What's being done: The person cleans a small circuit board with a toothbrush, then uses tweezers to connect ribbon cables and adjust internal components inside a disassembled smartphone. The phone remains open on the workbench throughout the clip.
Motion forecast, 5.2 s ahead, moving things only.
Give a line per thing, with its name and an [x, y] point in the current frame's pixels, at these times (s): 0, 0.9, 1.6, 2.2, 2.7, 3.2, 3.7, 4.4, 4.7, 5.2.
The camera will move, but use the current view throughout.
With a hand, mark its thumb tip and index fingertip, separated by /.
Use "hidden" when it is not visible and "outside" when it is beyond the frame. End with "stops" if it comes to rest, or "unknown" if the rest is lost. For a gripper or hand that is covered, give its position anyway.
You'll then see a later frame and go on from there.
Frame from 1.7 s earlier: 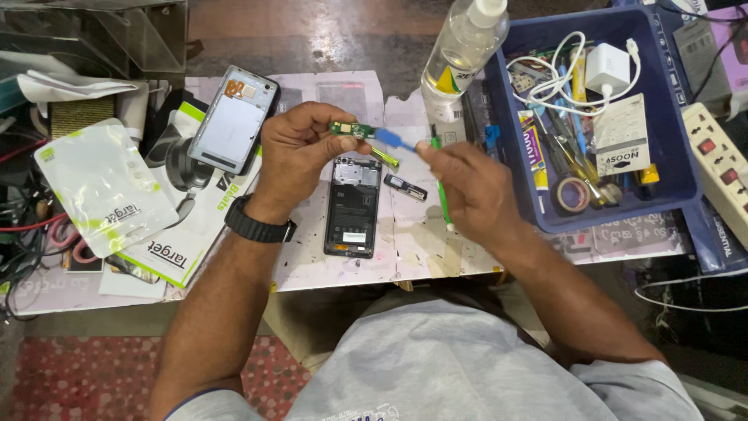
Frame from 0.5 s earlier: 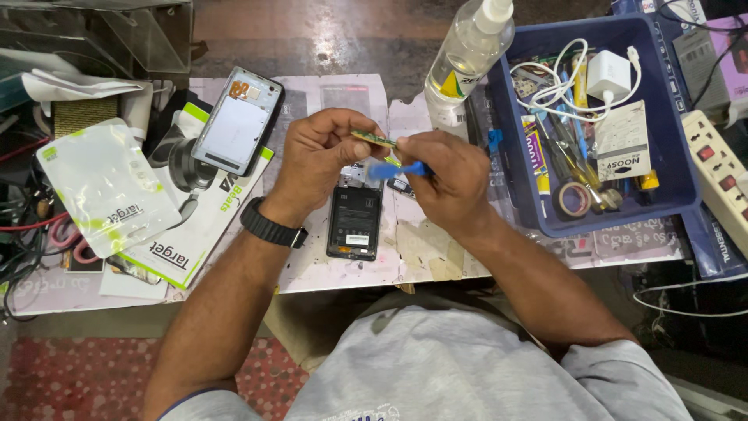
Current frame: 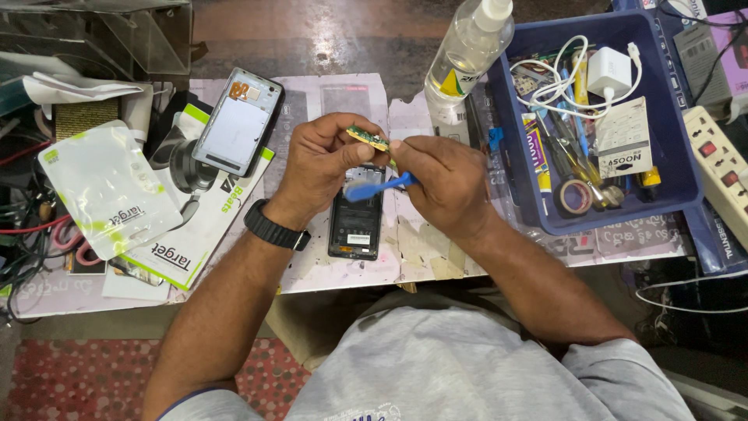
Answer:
small green circuit board: [367, 138] [371, 138] [366, 142] [370, 146] [375, 146] [379, 146] [381, 152] [369, 146] [372, 146] [376, 150]
blue toothbrush: [403, 180] [423, 167] [418, 162] [424, 158] [416, 166] [397, 156] [408, 147] [424, 161] [423, 165] [427, 159]
left hand: [368, 150]/[373, 130] [371, 153]/[374, 130] [372, 157]/[378, 137] [370, 157]/[377, 139] [372, 158]/[380, 139] [375, 158]/[382, 140] [379, 161]/[386, 151] [376, 161]/[385, 142] stops
right hand: [401, 164]/[397, 143] [429, 180]/[422, 150] [432, 172]/[419, 148] [440, 171]/[426, 145] [436, 172]/[418, 146] [417, 169]/[398, 143] [425, 162]/[407, 134] [444, 175]/[425, 150] stops

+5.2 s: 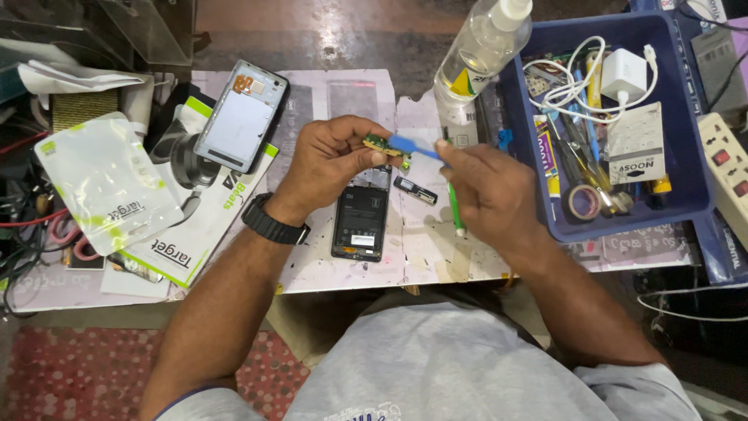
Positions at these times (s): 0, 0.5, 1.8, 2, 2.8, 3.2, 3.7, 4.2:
small green circuit board: [383, 145] [388, 145] [378, 141] [383, 140] [378, 136] [378, 139] [371, 133] [392, 142]
blue toothbrush: [437, 156] [433, 167] [433, 160] [427, 162] [438, 162] [430, 150] [424, 161] [412, 157]
left hand: [382, 157]/[391, 138] [387, 157]/[395, 139] [382, 156]/[390, 136] [383, 155]/[391, 136] [377, 148]/[382, 129] [377, 153]/[382, 130] [373, 148]/[378, 126] [380, 155]/[385, 137]
right hand: [450, 173]/[439, 146] [443, 178]/[437, 153] [451, 169]/[434, 147] [443, 174]/[429, 148] [455, 172]/[440, 149] [444, 163]/[433, 139] [435, 173]/[427, 149] [425, 172]/[413, 149]

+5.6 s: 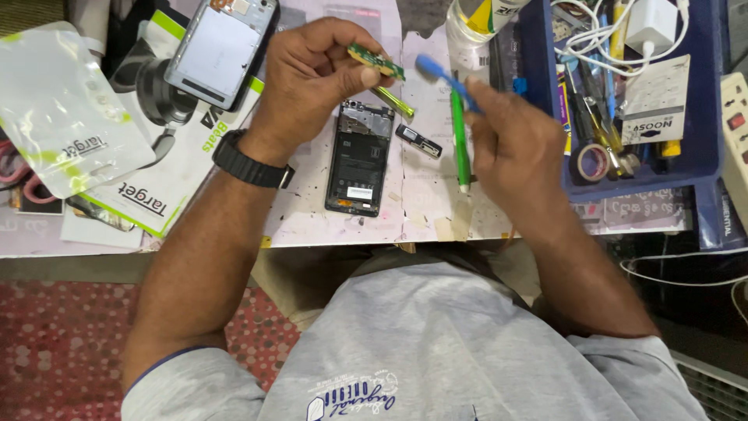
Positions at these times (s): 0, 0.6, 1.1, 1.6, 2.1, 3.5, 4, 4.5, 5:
small green circuit board: [375, 62] [387, 60] [390, 62] [393, 64] [392, 68] [379, 185] [370, 174] [362, 164] [377, 154]
blue toothbrush: [465, 94] [467, 105] [446, 102] stops
opened smartphone with black battery: [360, 158] [360, 158] [360, 158] [360, 158] [360, 158] [360, 158] [360, 158] [345, 132] [344, 117]
left hand: [375, 76]/[378, 53] [361, 41]/[377, 54] [355, 42]/[378, 61] [355, 42]/[366, 61] [360, 50]/[365, 66] unknown
right hand: [484, 115]/[474, 86] [433, 112]/[447, 73] [397, 79]/[406, 54] [404, 83]/[413, 61] [406, 87]/[416, 58] [400, 188]/[396, 180] [395, 189]/[395, 182] [380, 173]/[383, 178] [401, 161]/[399, 168]

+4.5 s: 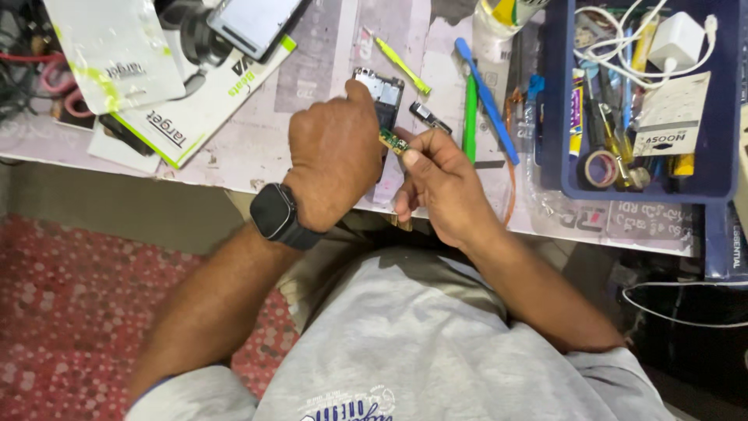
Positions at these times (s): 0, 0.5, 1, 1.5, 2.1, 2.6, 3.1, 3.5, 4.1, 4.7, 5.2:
small green circuit board: [394, 141] [410, 134] [434, 88] [437, 17] [434, 63] [432, 99] [392, 152] [396, 152] stops
opened smartphone with black battery: [376, 115] [377, 100] [348, 101] [357, 119] [362, 112] [378, 116] [385, 95] stops
yellow-green precision screwdriver: [399, 62] [399, 62] [399, 62] outside [450, 9] [451, 92] stops
left hand: [367, 139]/[349, 103] [385, 136]/[353, 86] [353, 111]/[340, 95] [357, 120]/[345, 45] [364, 113]/[365, 76] [374, 117]/[375, 86] [373, 114]/[378, 79] [374, 118]/[377, 81] [379, 117]/[381, 94] [379, 121]/[387, 87] [381, 122]/[389, 85]
right hand: [410, 152]/[411, 159] [432, 144]/[428, 152] [451, 95]/[448, 104] [451, 31]/[458, 28] [457, 28]/[461, 26] [445, 113]/[454, 103] [410, 160]/[419, 146] [417, 166]/[424, 151] [421, 162]/[423, 148] stops

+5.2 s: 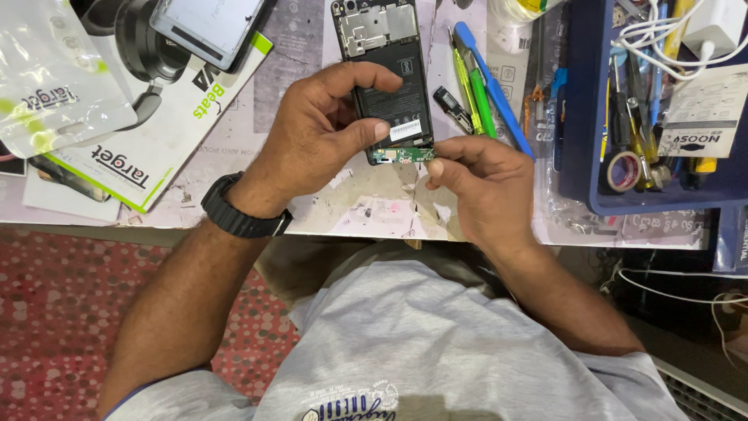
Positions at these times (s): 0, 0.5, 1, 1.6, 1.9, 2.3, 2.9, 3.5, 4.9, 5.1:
small green circuit board: [403, 154] [400, 155] [407, 152] [412, 150] [412, 150] [413, 147] [413, 142] stops
opened smartphone with black battery: [383, 80] [382, 80] [387, 75] [389, 69] [389, 69] [387, 69] [394, 65] [396, 73] stops
left hand: [385, 130]/[395, 83] [386, 132]/[394, 85] [391, 151]/[401, 82] [394, 153]/[403, 79] [395, 154]/[404, 78] [388, 153]/[398, 78] [392, 147]/[403, 72] [392, 147]/[408, 76] [385, 140]/[402, 67] [384, 144]/[402, 71]
right hand: [435, 169]/[439, 149] [434, 166]/[438, 146] [431, 161]/[433, 144] [436, 159]/[441, 148] [434, 157]/[439, 144] [516, 132]/[529, 112] [493, 169]/[503, 147] [561, 145]/[573, 124] [539, 193]/[543, 177] [691, 133]/[693, 118]

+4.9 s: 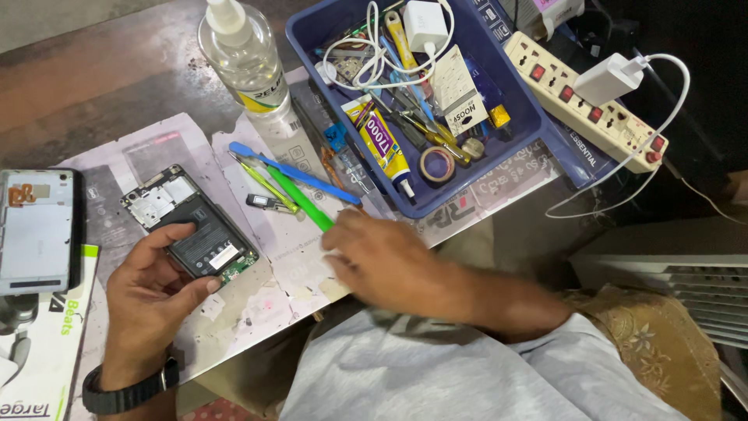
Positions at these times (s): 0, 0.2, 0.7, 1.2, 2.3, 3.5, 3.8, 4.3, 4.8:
small green circuit board: [236, 269] [235, 271] [230, 272] [230, 281] [211, 294] [208, 288] [209, 286] stops
opened smartphone with black battery: [189, 227] [188, 229] [184, 232] [183, 243] [160, 249] [147, 247] [147, 247] [151, 246] [153, 245]
metal tweezers: hidden hidden hidden [450, 54] [311, 261] [301, 220] [300, 219] [298, 216] [301, 210]
left hand: [216, 283]/[191, 226] [215, 286]/[193, 229] [214, 286]/[193, 228] [213, 294]/[193, 236] [196, 307]/[167, 249] [196, 302]/[158, 248] [196, 301]/[156, 245] stops
right hand: [337, 254]/[333, 241] [407, 148]/[401, 137] [391, 99]/[385, 88] [468, 35]/[454, 39] [314, 261]/[323, 240] [303, 217]/[314, 197] [300, 217]/[312, 195] [296, 215]/[309, 196] [303, 207]/[315, 192]

